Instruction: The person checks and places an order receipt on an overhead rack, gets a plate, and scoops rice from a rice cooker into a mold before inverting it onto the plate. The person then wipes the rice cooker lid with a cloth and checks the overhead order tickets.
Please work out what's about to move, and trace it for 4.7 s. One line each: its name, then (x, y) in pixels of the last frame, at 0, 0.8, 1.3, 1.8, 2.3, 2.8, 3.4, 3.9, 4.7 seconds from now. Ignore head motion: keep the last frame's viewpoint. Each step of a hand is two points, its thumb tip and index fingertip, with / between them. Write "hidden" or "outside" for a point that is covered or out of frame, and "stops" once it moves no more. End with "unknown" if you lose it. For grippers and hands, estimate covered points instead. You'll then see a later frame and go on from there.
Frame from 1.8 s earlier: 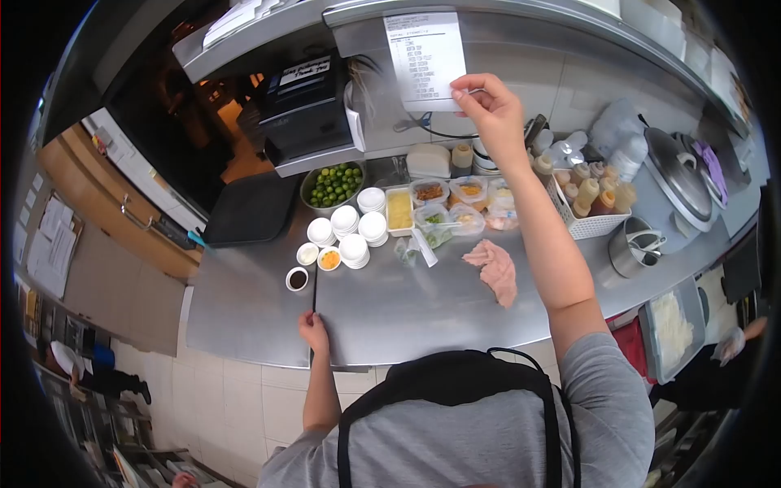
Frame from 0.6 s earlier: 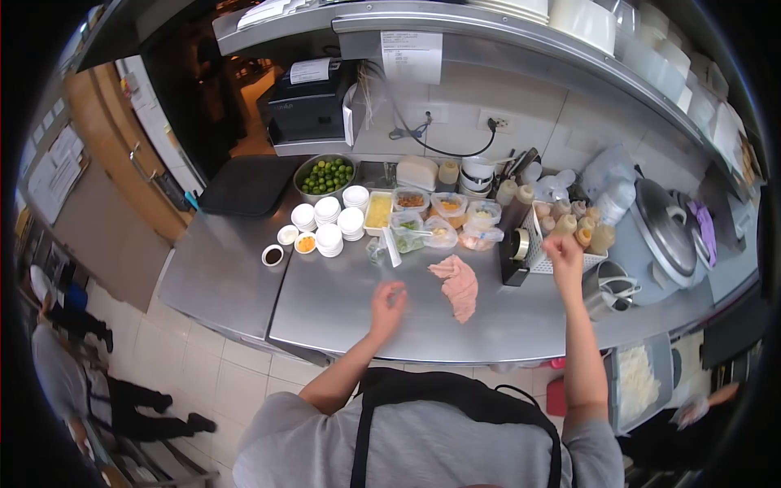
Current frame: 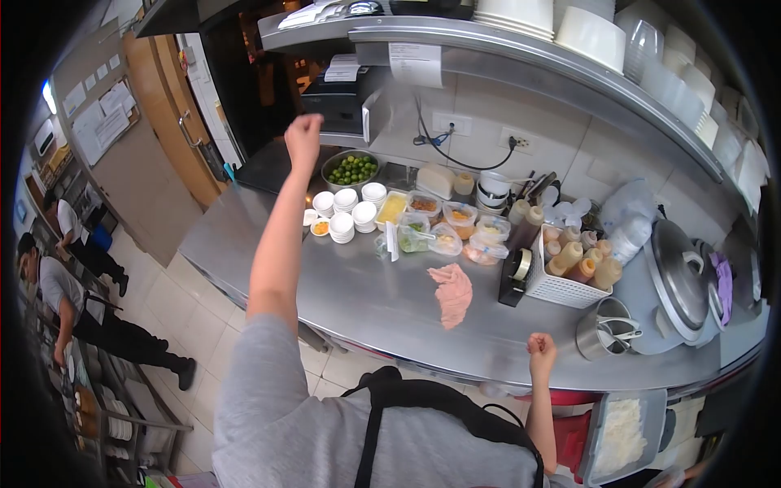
small white order receipt: (342, 70) (341, 70) (340, 68) (329, 57) (359, 186) (396, 178) hidden hidden hidden
small white order receipt: hidden hidden hidden hidden (327, 184) (342, 197) (367, 241) (373, 265) (200, 333)
left hand: (319, 115)/(317, 114) (323, 74)/(325, 70) (327, 74)/(325, 72) (319, 65)/(319, 63) (344, 200)/(355, 198) (337, 193)/(348, 187) (364, 253)/(371, 247) (363, 261)/(371, 261) (203, 345)/(215, 343)
right hand: (534, 331)/(532, 339) (446, 279)/(446, 287) (433, 273)/(435, 274) (439, 259)/(442, 264) (367, 185)/(383, 151) (420, 186)/(407, 171) (446, 153)/(450, 144) (374, 232)/(368, 231) (206, 329)/(208, 328)

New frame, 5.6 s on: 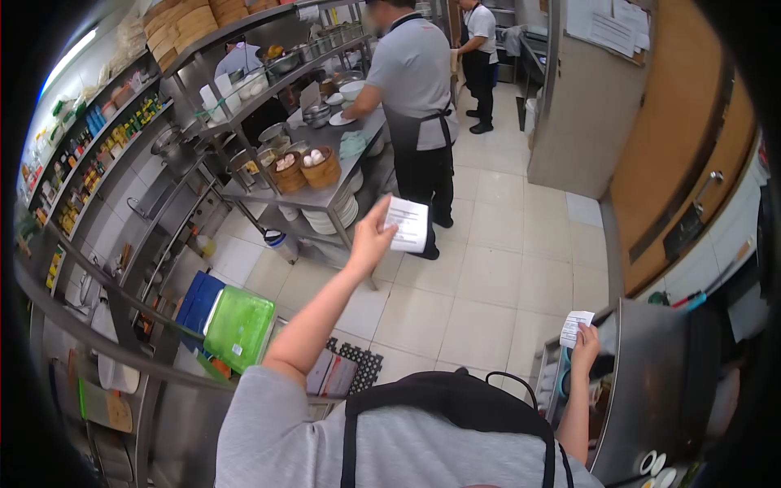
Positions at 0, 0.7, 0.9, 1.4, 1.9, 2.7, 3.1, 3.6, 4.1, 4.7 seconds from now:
small white order receipt: (406, 226) (317, 32) (321, 19) (311, 12) hidden hidden hidden hidden hidden hidden
small white order receipt: (576, 328) (488, 173) (494, 179) (500, 211) (509, 166) (454, 473) outside outside hidden hidden
left hand: (396, 222)/(394, 196) (312, 32)/(314, 28) (318, 19)/(318, 15) (307, 9)/(305, 8) (366, 19)/(359, 16) (485, 475)/(476, 479) outside outside outside outside
right hand: (581, 330)/(581, 321) (491, 174)/(490, 169) (497, 179)/(497, 174) (505, 207)/(508, 206) (507, 169)/(515, 168) (431, 479)/(444, 486) outside outside unknown

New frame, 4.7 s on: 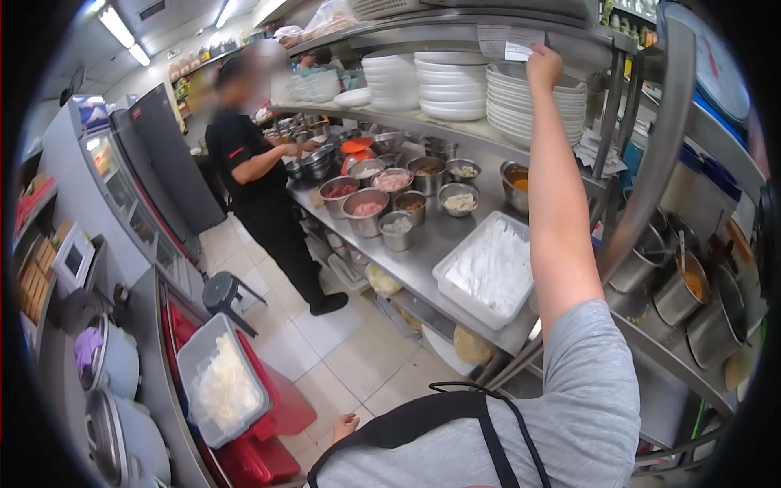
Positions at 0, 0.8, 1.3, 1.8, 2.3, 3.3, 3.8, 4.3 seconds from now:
stacked pair of white plates: (532, 76) (532, 76) (543, 80) (528, 75) (517, 75) (285, 361) outside outside
left hand: (356, 415)/(353, 413) (449, 101)/(452, 106) (501, 70)/(504, 72) (490, 58)/(494, 59) (472, 56)/(475, 52) (274, 420)/(263, 401) outside outside
right hand: (536, 52)/(532, 43) (584, 86)/(591, 90) (588, 86)/(590, 89) (568, 57)/(568, 57) (570, 64)/(571, 66) (316, 320)/(290, 280) outside outside

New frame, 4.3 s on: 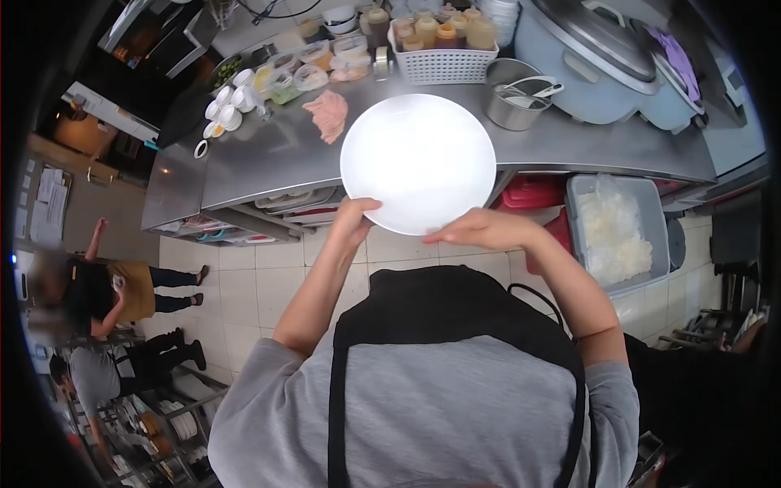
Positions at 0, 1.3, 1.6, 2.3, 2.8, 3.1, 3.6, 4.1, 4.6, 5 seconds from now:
stacked pair of white plates: (417, 163) (431, 117) stops
round metal rice mold: hidden hidden hidden hidden hidden hidden (523, 45) (527, 75) (521, 83) (520, 69)
white plastic rice paddle: hidden (513, 95) (517, 98) (527, 93) (532, 88) (531, 81) (547, 84) outside outside (663, 16)
large steel rice cooker lid: (598, 37) (598, 37) (598, 37) (598, 37) (598, 37) (598, 37) (598, 37) (593, 34) (593, 34) (661, 47)
left hand: (379, 198)/(379, 180) (393, 124)/(381, 118) (483, 79)/(479, 72) (511, 102)/(509, 97) (512, 87)/(508, 84) (514, 66)/(511, 61) (507, 49)/(512, 35) (511, 68)/(511, 56) (506, 77)/(503, 66) (506, 71)/(501, 58)
right hand: (445, 236)/(437, 241) (535, 101)/(530, 90) (538, 96)/(540, 88) (546, 90)/(547, 92) (555, 88)/(555, 88) (552, 85)/(553, 90) (570, 88)/(570, 83) (615, 12)/outside (627, 11)/(620, 1) (676, 31)/(673, 19)

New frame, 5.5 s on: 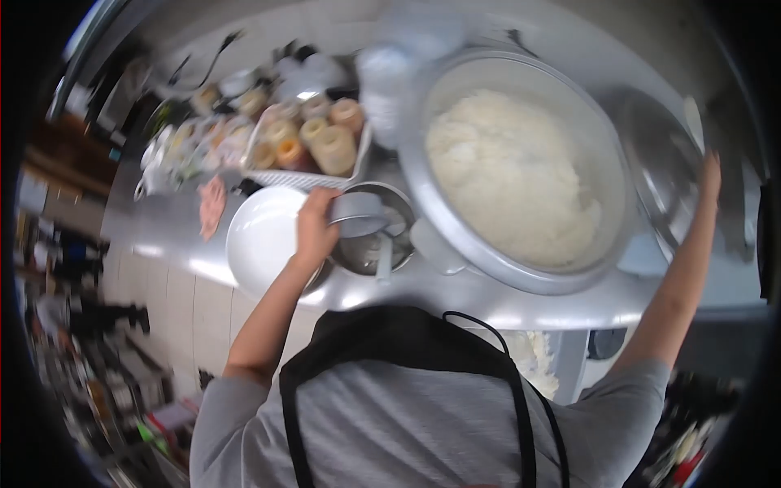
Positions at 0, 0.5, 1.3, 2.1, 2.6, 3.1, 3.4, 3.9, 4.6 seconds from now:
round metal rice mold: (359, 215) (356, 198) (354, 207) (343, 180) (462, 105) (463, 86) (471, 88) (529, 146) (453, 73)
white plastic rice paddle: (694, 124) (528, 132) (506, 191) (537, 180) (514, 199) (506, 207) (528, 225) (578, 143) (526, 165)
left hand: (333, 212)/(338, 192) (335, 188)/(333, 175) (339, 198)/(337, 186) (333, 184)/(336, 170) (445, 112)/(442, 91) (445, 106)/(434, 81) (457, 107)/(443, 85) (519, 124)/(520, 139) (443, 98)/(424, 76)
right hand: (703, 152)/(708, 141) (562, 130)/(554, 122) (538, 195)/(535, 193) (549, 196)/(550, 196) (530, 207)/(528, 210) (525, 212)/(525, 217) (549, 231)/(544, 235) (611, 135)/(605, 115) (541, 171)/(543, 173)

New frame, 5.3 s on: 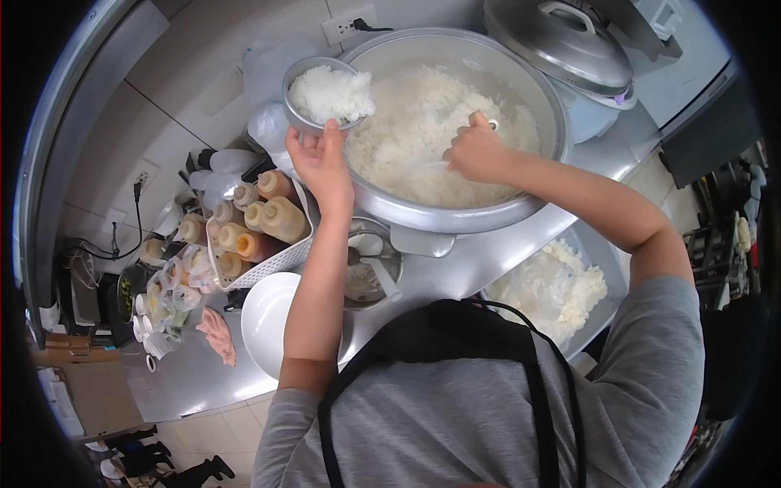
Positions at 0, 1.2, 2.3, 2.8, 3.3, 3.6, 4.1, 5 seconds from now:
round metal rice mold: (325, 95) (435, 96) (428, 103) (430, 95) (410, 93) (302, 135) (212, 380) (247, 377)
white plastic rice paddle: (439, 162) (455, 23) (452, 62) (476, 60) (463, 68) (466, 79) (463, 119) (237, 389)
left hand: (332, 119)/(304, 112) (405, 98)/(413, 96) (390, 98)/(404, 99) (402, 102)/(409, 99) (392, 107)/(396, 100) (272, 167)/(286, 149) (212, 397)/(213, 385) (236, 378)/(235, 378)
right hand: (459, 164)/(464, 162) (528, 60)/(498, 30) (534, 75)/(484, 53) (526, 100)/(506, 66) (499, 105)/(482, 71) (487, 98)/(502, 91) (501, 116)/(489, 101) (264, 391)/(244, 384)

